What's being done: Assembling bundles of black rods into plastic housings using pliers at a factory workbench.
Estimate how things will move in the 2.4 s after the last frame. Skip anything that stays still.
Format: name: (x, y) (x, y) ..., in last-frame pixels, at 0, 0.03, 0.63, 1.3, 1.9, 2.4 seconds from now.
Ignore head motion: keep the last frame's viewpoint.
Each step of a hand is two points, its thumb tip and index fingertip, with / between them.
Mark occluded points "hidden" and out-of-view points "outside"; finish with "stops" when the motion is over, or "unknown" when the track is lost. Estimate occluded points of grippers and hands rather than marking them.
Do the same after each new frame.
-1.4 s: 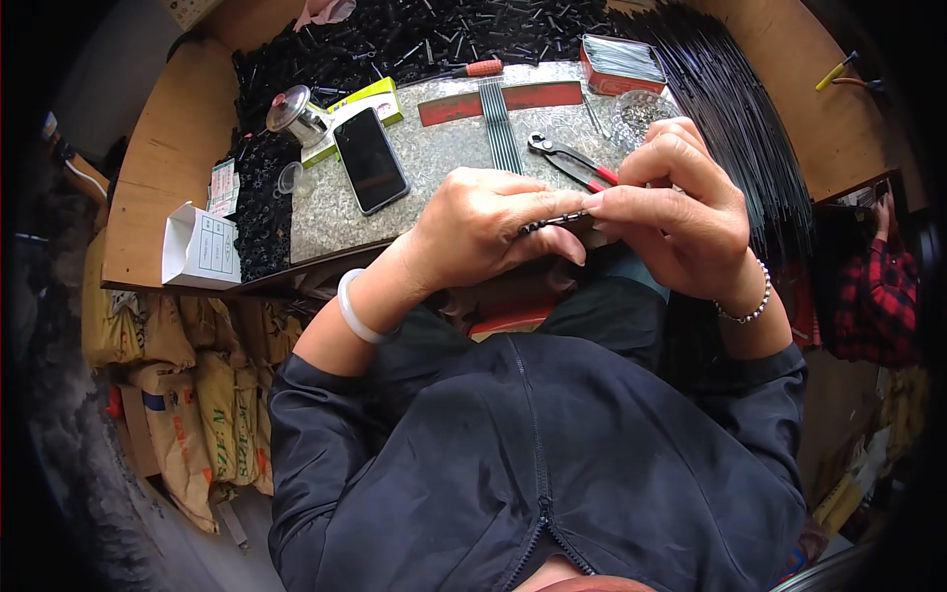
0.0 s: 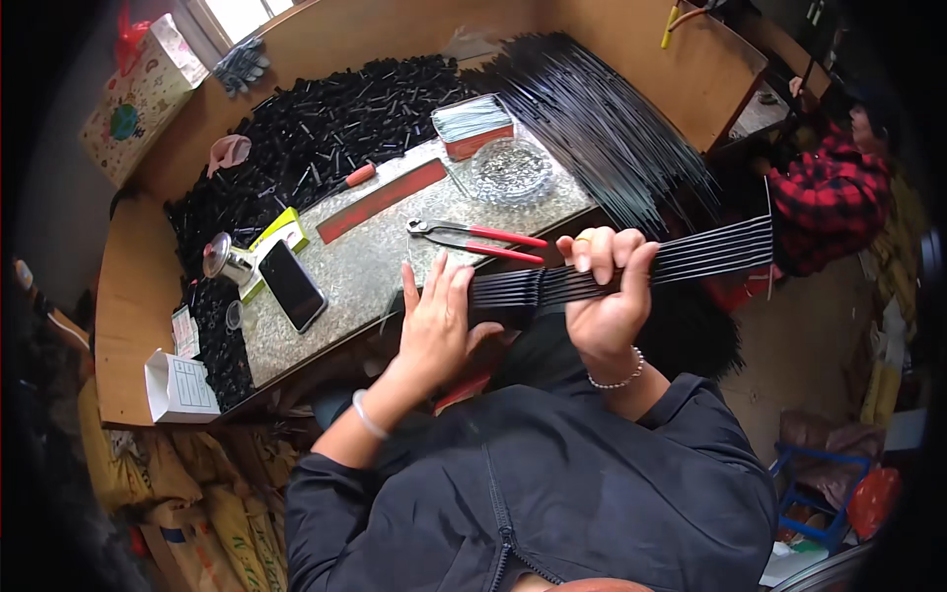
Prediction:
bundle of black rods: (580, 280) (589, 284) (384, 236) (448, 284) (480, 387) (482, 375)
left hand: (482, 326)/(462, 274) (475, 326)/(467, 285) (470, 304)/(457, 255) (362, 324)/(445, 231) (324, 175)/(308, 172) (375, 172)/(372, 155)
right hand: (632, 247)/(598, 269) (659, 245)/(623, 269) (415, 313)/(412, 303) (450, 309)/(433, 318) (453, 297)/(441, 321) (458, 288)/(446, 314)

